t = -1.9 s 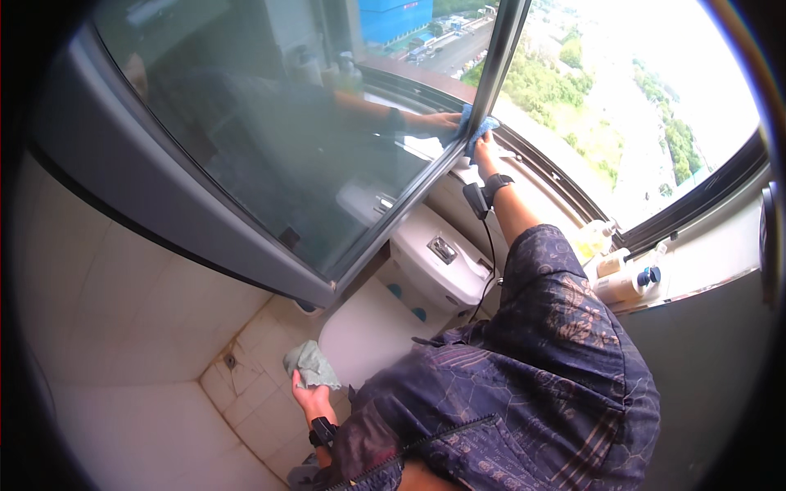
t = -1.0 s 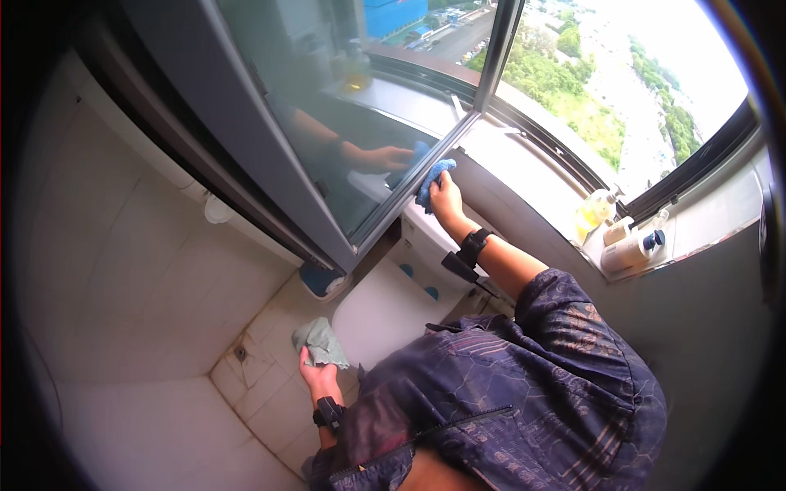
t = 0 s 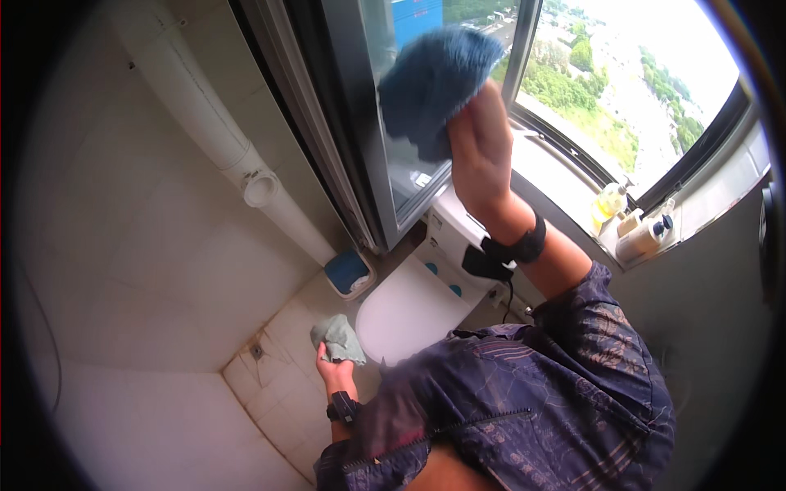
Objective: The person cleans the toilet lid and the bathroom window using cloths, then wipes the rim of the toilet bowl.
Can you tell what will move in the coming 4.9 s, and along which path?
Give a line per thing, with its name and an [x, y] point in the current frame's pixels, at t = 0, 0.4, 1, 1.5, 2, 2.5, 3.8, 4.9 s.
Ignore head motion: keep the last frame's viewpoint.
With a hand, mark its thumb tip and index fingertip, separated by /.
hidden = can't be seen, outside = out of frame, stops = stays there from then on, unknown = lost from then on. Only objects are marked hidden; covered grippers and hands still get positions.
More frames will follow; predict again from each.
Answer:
blue cloth: [435, 88] [302, 2] [379, 176] [401, 230] [482, 119] outside outside outside
right hand: [438, 113]/[437, 75] [318, 17]/outside [378, 218]/[365, 200] [417, 255]/[391, 245] [494, 140]/[502, 101] [395, 14]/outside outside outside

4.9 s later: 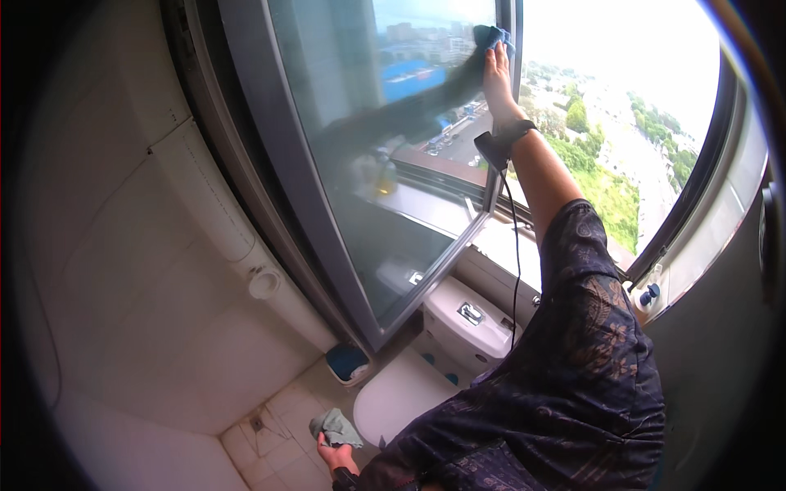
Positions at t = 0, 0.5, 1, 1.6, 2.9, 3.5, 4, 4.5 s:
blue cloth: [496, 41] [468, 64] [366, 139] [464, 89] [372, 195] [474, 129] [481, 145] [399, 190]
right hand: [487, 51]/[495, 39] [456, 78]/[468, 59] [351, 198]/[346, 153] [449, 119]/[458, 92] [358, 251]/[351, 217] [459, 152]/[470, 131] [466, 155]/[477, 146] [376, 237]/[382, 201]

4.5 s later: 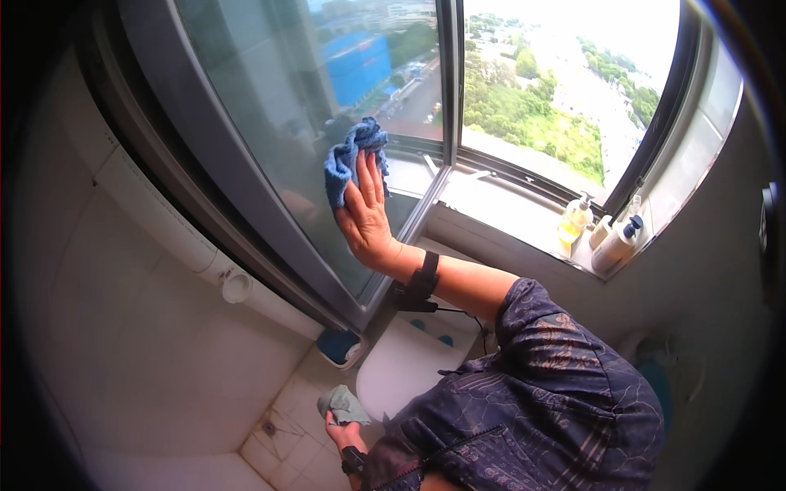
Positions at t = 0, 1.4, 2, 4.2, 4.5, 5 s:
blue cloth: [354, 156] [452, 103] [392, 162] [383, 210] [353, 266] [399, 193]
right hand: [338, 210]/[337, 171] [435, 110]/[445, 105] [373, 204]/[383, 170] [373, 249]/[373, 218] [363, 302]/[346, 285] [393, 227]/[391, 200]

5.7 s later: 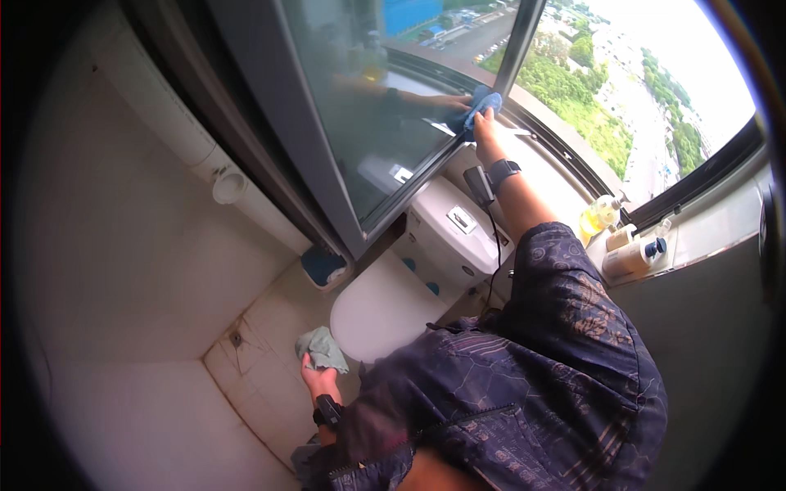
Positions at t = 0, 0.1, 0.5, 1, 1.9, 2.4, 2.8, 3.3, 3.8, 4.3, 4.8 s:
blue cloth: [483, 106] [483, 116] [446, 156] [431, 192] [446, 257] [427, 294] [445, 302] [500, 312] [519, 314] [529, 299] [516, 302]
pale green cloth: [322, 350] [325, 346] [324, 343] [321, 341] [324, 339] [323, 336] [329, 338] [366, 350] [383, 354] [382, 337] [372, 346]
left hand: [303, 352]/[310, 342] [306, 347]/[313, 337] [307, 345]/[314, 335] [305, 342]/[313, 332] [308, 338]/[317, 329] [306, 334]/[315, 326] [312, 334]/[322, 326] [351, 348]/[357, 338] [368, 353]/[376, 341] [366, 338]/[374, 327] [355, 348]/[364, 335]
right hand: [475, 114]/[484, 108] [474, 124]/[479, 118] [440, 165]/[452, 150] [426, 208]/[434, 187] [470, 246]/[446, 240] [442, 280]/[434, 277] [453, 301]/[447, 291] [514, 302]/[503, 300] [537, 305]/[520, 297] [542, 302]/[533, 289] [534, 300]/[520, 291]

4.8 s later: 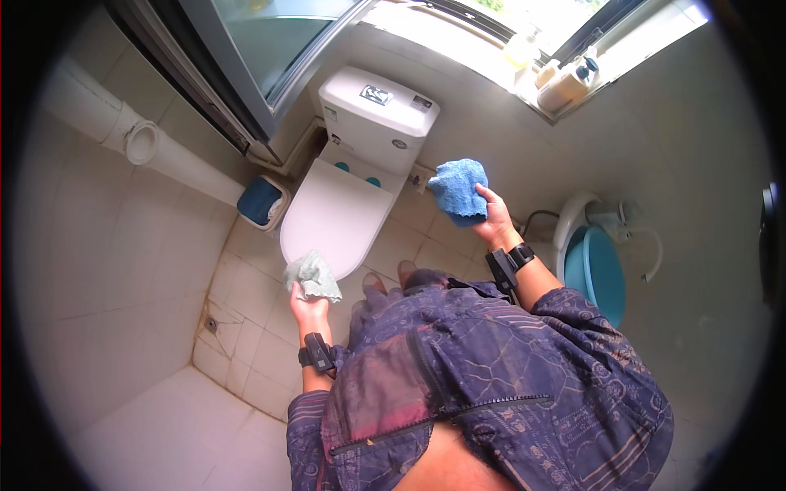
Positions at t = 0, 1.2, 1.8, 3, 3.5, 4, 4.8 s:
blue cloth: [458, 190] [468, 259] [462, 330] [470, 326] [469, 328] [465, 320] [477, 271]
pale green cloth: [312, 276] [349, 247] [388, 334] [316, 288] [318, 281] [306, 278] [370, 134]
white toilet lid: [332, 220] [332, 220] [332, 220] [332, 220] [329, 215] [313, 210] [332, 142]
left hand: [293, 281]/[302, 266] [336, 247]/[342, 241] [383, 337]/[385, 334] [314, 292]/[313, 288] [313, 279]/[314, 277] [303, 282]/[304, 278] [373, 148]/[353, 136]
right hand: [478, 182]/[461, 177] [478, 251]/[468, 252] [472, 326]/[471, 322] [473, 316]/[470, 314] [472, 321]/[470, 317] [469, 314]/[467, 310] [477, 264]/[473, 263]

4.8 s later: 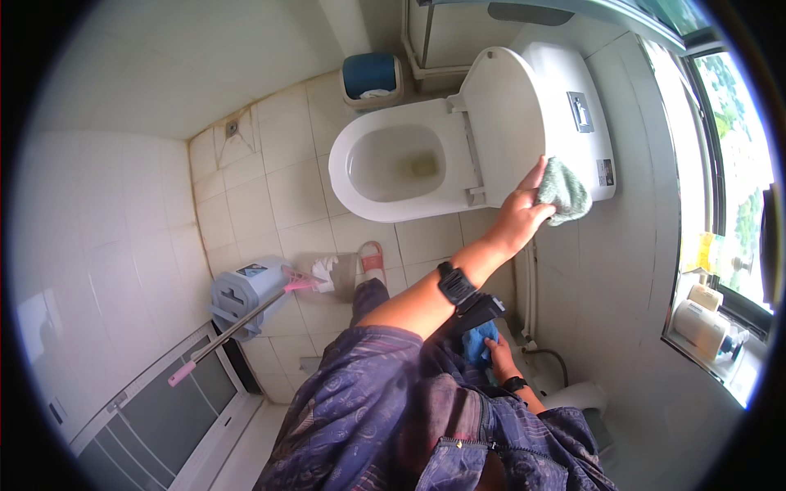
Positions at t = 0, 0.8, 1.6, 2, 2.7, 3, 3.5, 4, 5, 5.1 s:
blue cloth: [479, 342] [424, 275] [374, 218] [421, 217] [527, 217] [531, 224] [429, 233] [432, 155] [339, 247] [340, 241]
pale green cloth: [562, 190] [364, 232] [319, 283] [321, 278] [327, 272] [336, 265] [356, 251] [326, 287] [354, 244] [358, 239]
white toilet lid: [506, 123] [522, 130] stops
white toilet seat: [399, 161] [399, 161] [396, 162] [403, 146] [487, 127] stops
left hand: [550, 209]/[543, 162] [352, 231]/[362, 222] [309, 286]/[316, 280] [313, 281]/[321, 275] [321, 276]/[328, 267] [331, 268]/[338, 258] [350, 255]/[353, 248] [326, 293]/[328, 283] [355, 249]/[359, 245] [354, 241]/[360, 237]
right hand: [485, 340]/[482, 332] [429, 276]/[430, 264] [381, 216]/[382, 205] [423, 204]/[421, 199] [526, 178]/[509, 181] [544, 204]/[534, 199] [438, 238]/[433, 230] [438, 157]/[438, 146] [355, 241]/[345, 230] [360, 233]/[350, 220]

